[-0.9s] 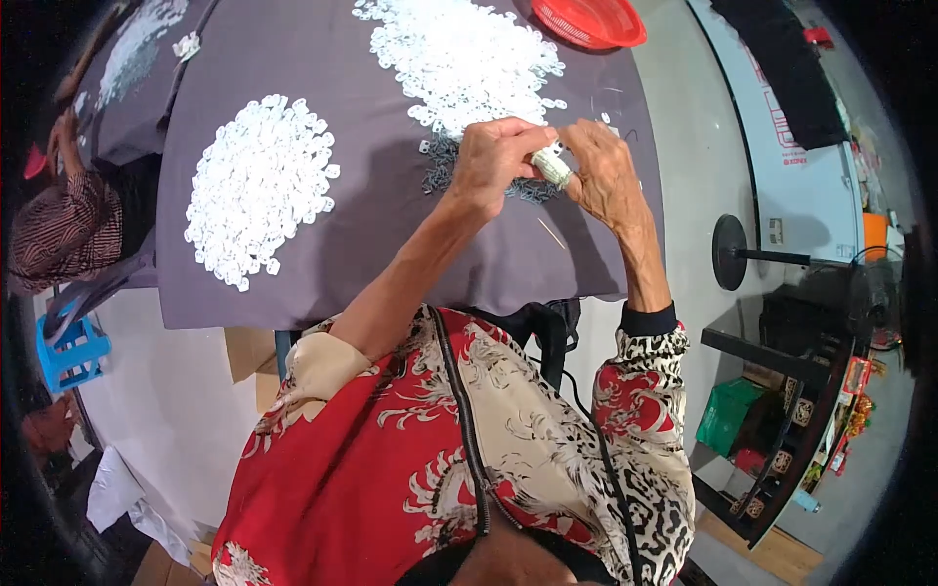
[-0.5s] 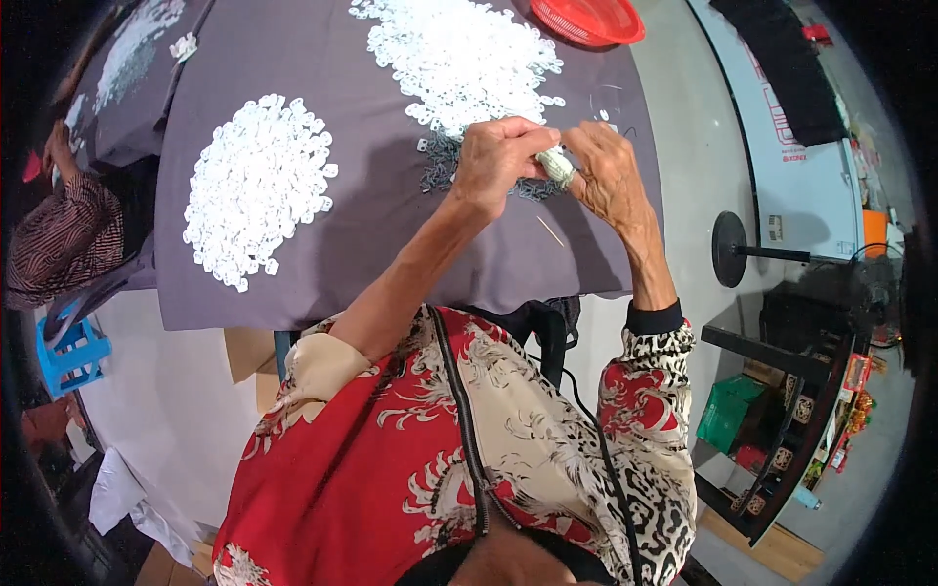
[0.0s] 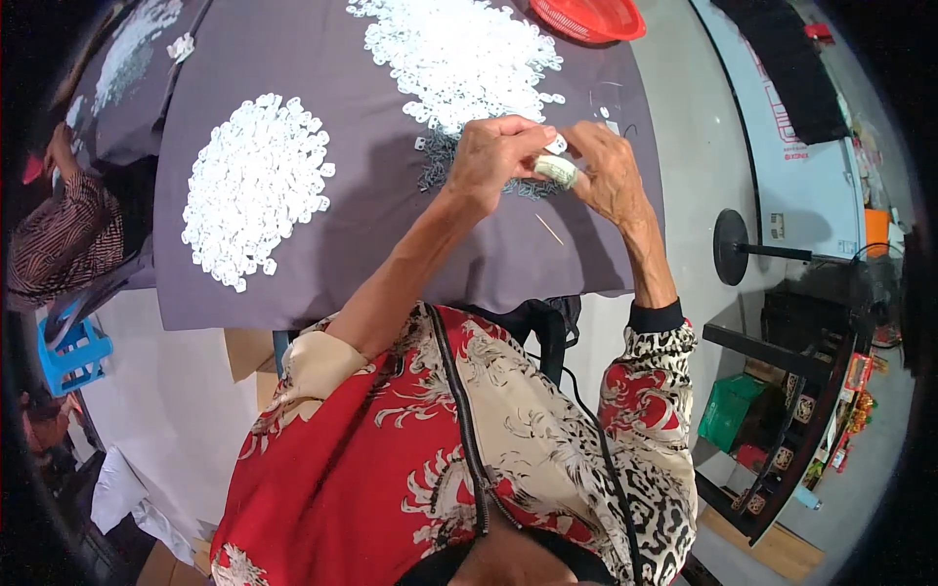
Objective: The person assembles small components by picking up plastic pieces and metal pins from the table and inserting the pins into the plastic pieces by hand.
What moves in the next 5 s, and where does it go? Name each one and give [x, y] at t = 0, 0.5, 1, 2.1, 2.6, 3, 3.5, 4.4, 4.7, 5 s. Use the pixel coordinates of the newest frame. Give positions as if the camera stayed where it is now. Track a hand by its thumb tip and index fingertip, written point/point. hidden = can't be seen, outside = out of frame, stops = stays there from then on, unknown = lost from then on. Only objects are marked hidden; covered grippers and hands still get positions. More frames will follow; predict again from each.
white plastic piece: [557, 144] [345, 121] hidden hidden hidden hidden hidden hidden hidden hidden
white plastic piece: hidden [457, 174] [461, 174] [466, 114] [509, 113] [528, 96] [551, 88] [564, 98] stops
small metal pin: hidden hidden hidden hidden [533, 104] [536, 92] [572, 82] [578, 96] [577, 101] [578, 105]
left hand: [548, 131]/[550, 137] [339, 112]/[340, 114] [405, 153]/[401, 144] [459, 112]/[463, 109] [499, 111]/[505, 106] [525, 100]/[529, 104] [549, 84]/[558, 75] [556, 103]/[563, 85] [559, 106]/[565, 89] [565, 109]/[568, 93]
right hand: [553, 160]/[571, 148] [545, 223]/[549, 216] [480, 177]/[478, 169] [509, 148]/[513, 149] [537, 117]/[537, 103] [544, 113]/[537, 89] [590, 91]/[580, 73] [597, 108]/[587, 91] [596, 111]/[587, 95] [597, 118]/[583, 98]

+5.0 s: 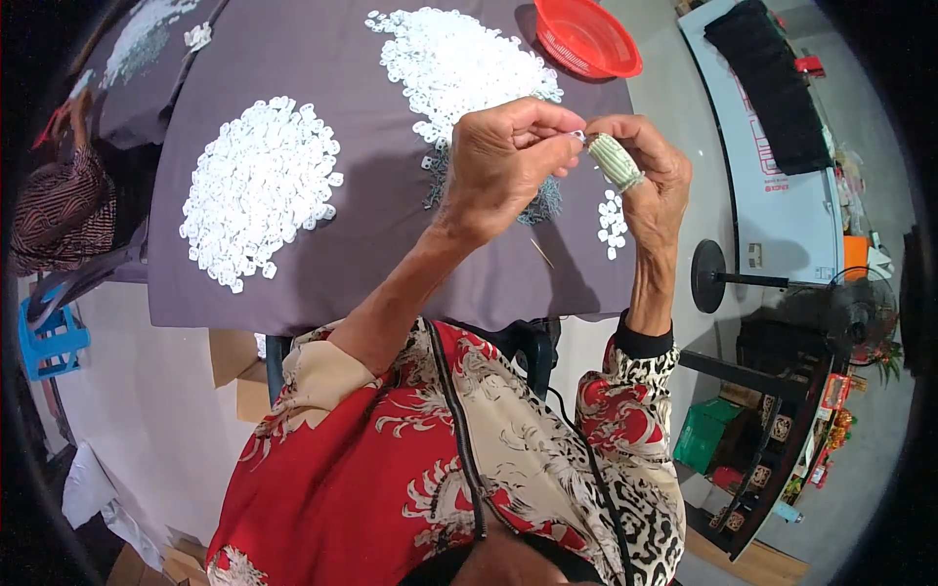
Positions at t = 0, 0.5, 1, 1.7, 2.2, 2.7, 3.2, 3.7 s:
white plastic piece: [577, 136] [574, 137] [565, 127] [564, 136] [568, 137] [441, 58] [420, 55] [424, 61]
small metal pin: [586, 139] [580, 143] [576, 131] [569, 145] [574, 137] [448, 55] hidden hidden
left hand: [576, 143]/[578, 128] [567, 140]/[569, 126] [565, 136]/[565, 123] [561, 132]/[565, 136] [562, 132]/[566, 135] [434, 59]/[447, 63] [412, 57]/[420, 53] [418, 62]/[426, 58]
right hand: [602, 152]/[591, 134] [598, 146]/[588, 134] [594, 147]/[581, 132] [592, 149]/[578, 132] [593, 142]/[581, 130] [493, 151]/[484, 140] [439, 132]/[433, 127] [441, 144]/[431, 139]

